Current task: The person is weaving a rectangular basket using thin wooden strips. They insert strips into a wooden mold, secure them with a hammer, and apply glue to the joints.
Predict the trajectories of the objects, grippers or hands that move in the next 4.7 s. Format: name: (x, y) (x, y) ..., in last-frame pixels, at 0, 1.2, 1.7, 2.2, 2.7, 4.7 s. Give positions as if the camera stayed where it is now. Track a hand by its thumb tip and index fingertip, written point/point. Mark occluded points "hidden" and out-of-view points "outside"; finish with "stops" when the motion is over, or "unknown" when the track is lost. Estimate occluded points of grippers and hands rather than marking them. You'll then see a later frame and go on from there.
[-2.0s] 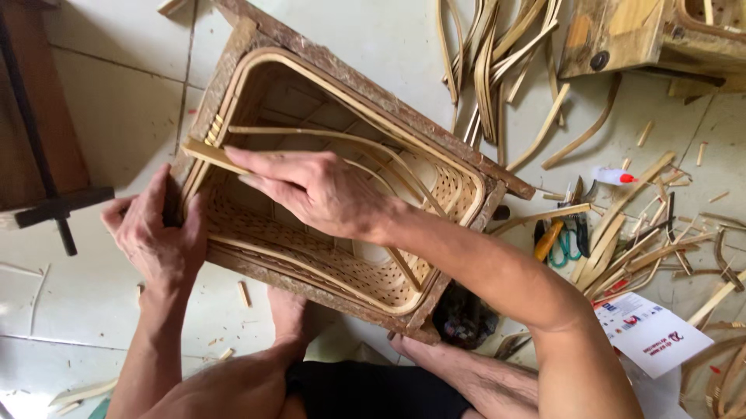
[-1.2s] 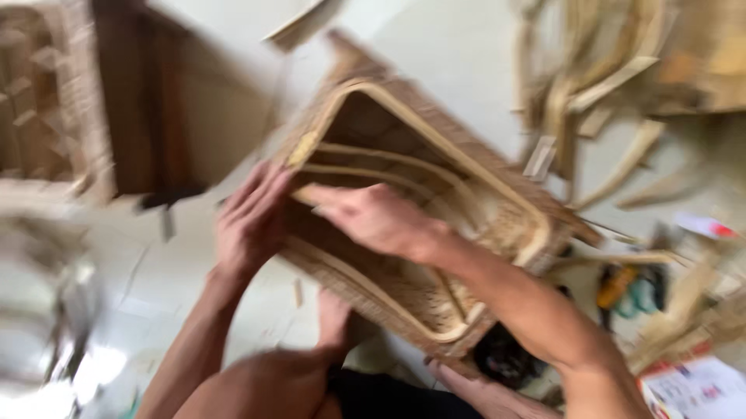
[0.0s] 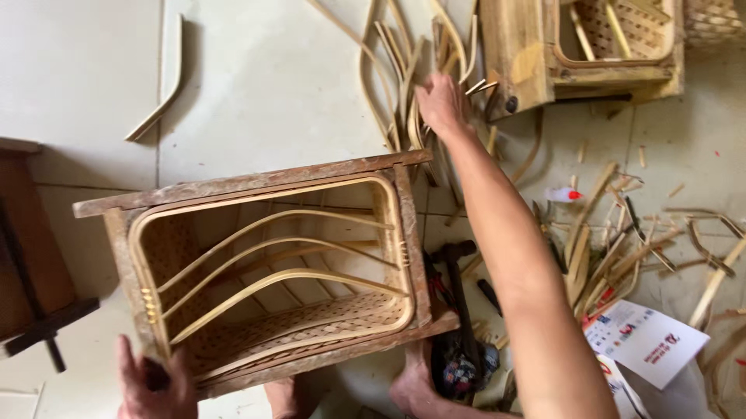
short curved bamboo strip: (441, 64) (390, 275) (390, 267) (386, 263) (380, 265) (372, 244)
left hand: (181, 355)/(118, 342) (340, 206)/(313, 150) (295, 364)/(317, 323) (296, 372)/(319, 331) (325, 232)/(343, 182) (293, 377)/(301, 325)
right hand: (417, 88)/(424, 85) (388, 211)/(391, 178) (385, 215)/(384, 190) (379, 219)/(378, 194) (363, 218)/(360, 196) (496, 151)/(502, 143)

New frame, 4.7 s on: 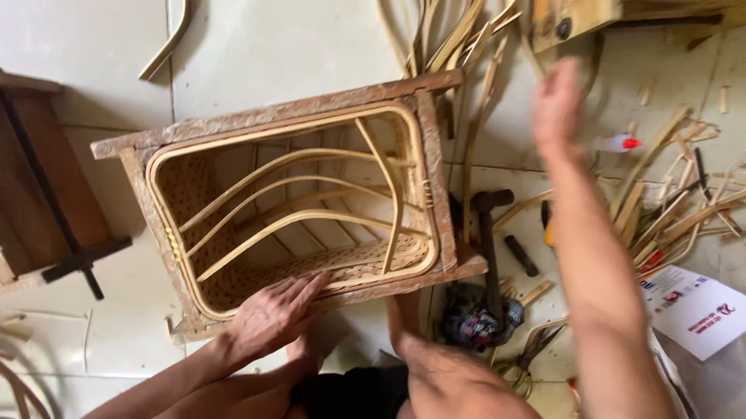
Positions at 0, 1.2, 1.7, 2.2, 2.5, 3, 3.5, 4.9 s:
short curved bamboo strip: (536, 64) (350, 199) (364, 215) (349, 186) stops
short curved bamboo strip: (580, 96) (580, 96) (580, 96) (579, 92) (514, 85) (526, 97) (476, 170) (329, 180)
left hand: (313, 318)/(320, 269) (304, 200)/(307, 151) (305, 147)/(330, 118) (266, 263)/(273, 231) (278, 314)/(295, 267) (295, 315)/(303, 273) (306, 306)/(303, 265) (241, 154)/(265, 125)
right hand: (549, 81)/(557, 71) (335, 165)/(332, 137) (333, 163)/(331, 131) (564, 72)/(587, 62) (592, 68)/(582, 81) (550, 61)/(557, 83) (479, 78)/(492, 43) (401, 84)/(394, 63)

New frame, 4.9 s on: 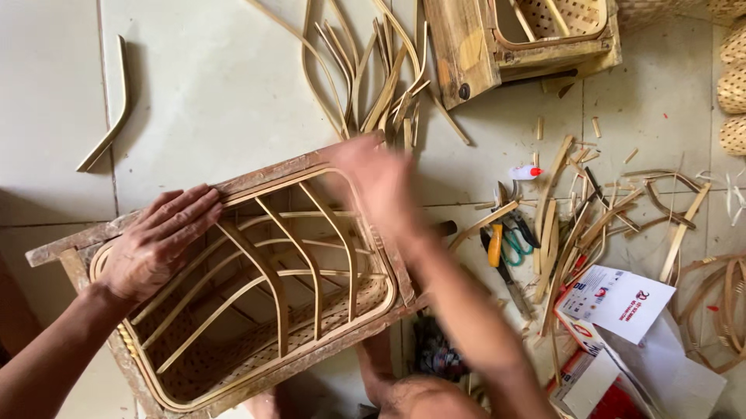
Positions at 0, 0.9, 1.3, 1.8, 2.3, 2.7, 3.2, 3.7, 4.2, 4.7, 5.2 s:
wooden mold with woven basket: (242, 285) (264, 273) (274, 252) (288, 249) (289, 254) (286, 256) (290, 265) (272, 241) (261, 252) (286, 243) (293, 240)
wider curved bamboo strip: hidden (464, 77) (279, 246) (248, 278) (253, 278) (254, 293) (248, 271) stops
dark metal hammer: (443, 229) (443, 229) (443, 229) (443, 229) (443, 229) (443, 229) (455, 225) (464, 221) (395, 332) (311, 363) (212, 362)
left hand: (201, 233)/(224, 205) (212, 400)/(216, 359) (232, 388)/(232, 354) (253, 388)/(243, 354) (174, 269)/(174, 236) (160, 246)/(189, 217) (208, 336)/(219, 300) (260, 392)/(266, 342) (265, 387)/(268, 344) (140, 356)/(145, 334) (147, 368)/(161, 341)
right hand: (342, 161)/(335, 143) (474, 21)/(473, 29) (264, 215)/(255, 203) (223, 247)/(214, 219) (223, 251)/(215, 226) (210, 257)/(199, 233) (459, 247)/(459, 241) (461, 224)/(469, 221) (416, 341)/(412, 333) (331, 372)/(308, 350) (230, 378)/(206, 348)

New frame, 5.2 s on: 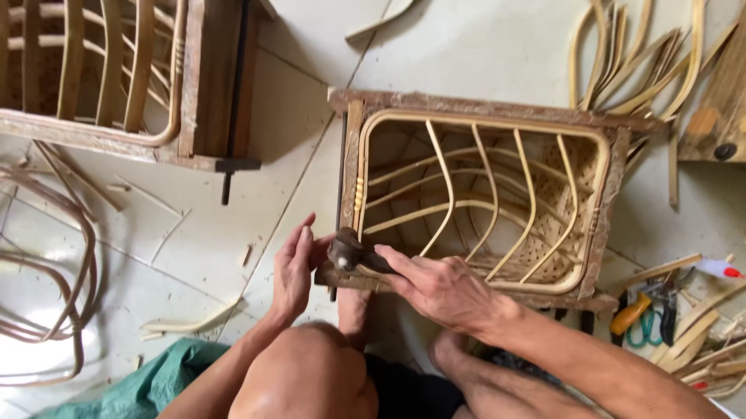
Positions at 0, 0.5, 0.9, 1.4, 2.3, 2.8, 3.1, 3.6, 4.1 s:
wooden mold with woven basket: (480, 204) (484, 211) (475, 209) (468, 225) (482, 212) (459, 197) (475, 183) (515, 129) (514, 163)
dark metal hammer: (373, 261) (417, 220) (497, 144) (589, 160) (652, 235) (624, 289) (573, 357) (710, 183) (667, 258)
left hand: (305, 228)/(313, 213) (335, 134)/(330, 108) (453, 81)/(415, 116) (515, 85)/(461, 121) (409, 268)/(441, 240) (359, 324)/(395, 289) (343, 250)/(385, 243) (429, 196)/(399, 151) (403, 182)/(390, 137)
right hand: (387, 284)/(382, 247) (435, 245)/(423, 219) (514, 170)/(508, 146) (596, 187)/(581, 176) (650, 263)/(630, 245) (617, 322)/(608, 301) (572, 373)/(578, 351) (679, 195)/(670, 196) (643, 257)/(627, 250)

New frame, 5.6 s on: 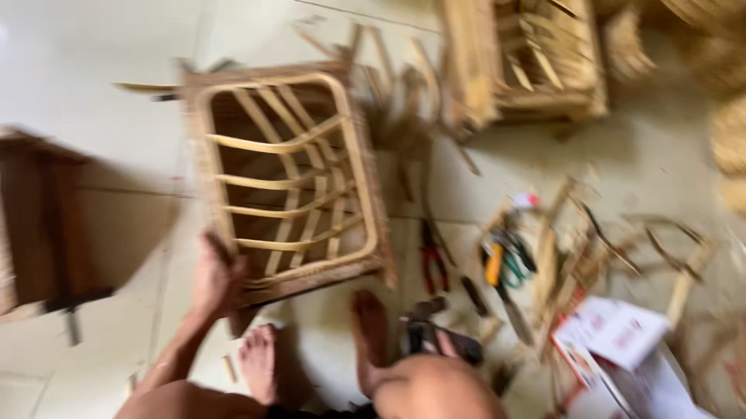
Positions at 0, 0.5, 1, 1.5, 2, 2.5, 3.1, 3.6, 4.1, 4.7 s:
wooden mold with woven basket: (286, 180) (259, 175) (279, 165) (289, 160) (303, 162) (307, 160) (297, 146) (295, 156) (295, 155) (297, 172)
dark metal hammer: (429, 328) (421, 304) stops
red-handled pliers: (432, 256) (432, 256) (431, 232) (402, 198) (268, 176) (269, 183) (271, 238) (254, 251) (254, 254) (470, 250)
left hand: (247, 253)/(207, 228) (200, 256)/(184, 235) (219, 235)/(191, 213) (206, 204)/(204, 186) (222, 200)/(213, 179) (228, 207)/(216, 185) (231, 271)/(217, 248) (235, 268)/(215, 252) (234, 266)/(215, 252) (282, 289)/(275, 257)
right hand: (429, 327)/(436, 314) (432, 321)/(439, 313) (424, 257)/(444, 237) (407, 223)/(404, 219) (297, 188)/(312, 191) (297, 193)/(312, 194) (303, 251)/(314, 252) (285, 260)/(299, 256) (284, 262)/(300, 258) (459, 260)/(469, 277)

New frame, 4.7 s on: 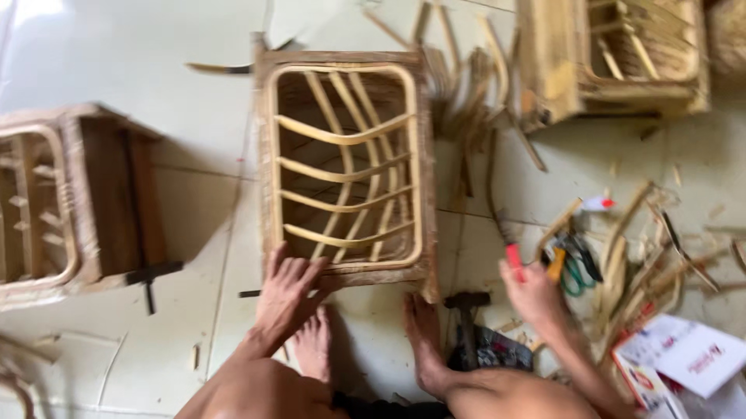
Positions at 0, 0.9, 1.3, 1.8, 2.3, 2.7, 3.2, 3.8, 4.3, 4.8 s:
wooden mold with woven basket: (344, 169) (325, 185) (326, 180) (337, 190) (345, 188) (344, 188) (341, 189) (341, 196) (331, 199) (322, 199)
red-handled pliers: (513, 256) (468, 250) stops
white glue bottle with red cap: (597, 204) (595, 222) (576, 166) (334, 79) (304, 73) (302, 73) (327, 72) (361, 72) (393, 69) (401, 137)
left hand: (327, 287)/(323, 255) (324, 322)/(318, 281) (239, 194)/(211, 168) (256, 120)/(227, 96) (262, 123)/(226, 96) (260, 124)/(225, 95) (263, 123)/(224, 95) (260, 127)/(227, 99) (257, 130)/(230, 104) (248, 134)/(225, 109)
right hand: (501, 266)/(510, 283) (574, 210)/(590, 217) (549, 172)/(561, 163) (347, 106)/(347, 74) (325, 94)/(315, 65) (321, 90)/(315, 66) (345, 91)/(341, 67) (379, 89)/(377, 66) (406, 87)/(406, 63) (408, 151)/(407, 159)

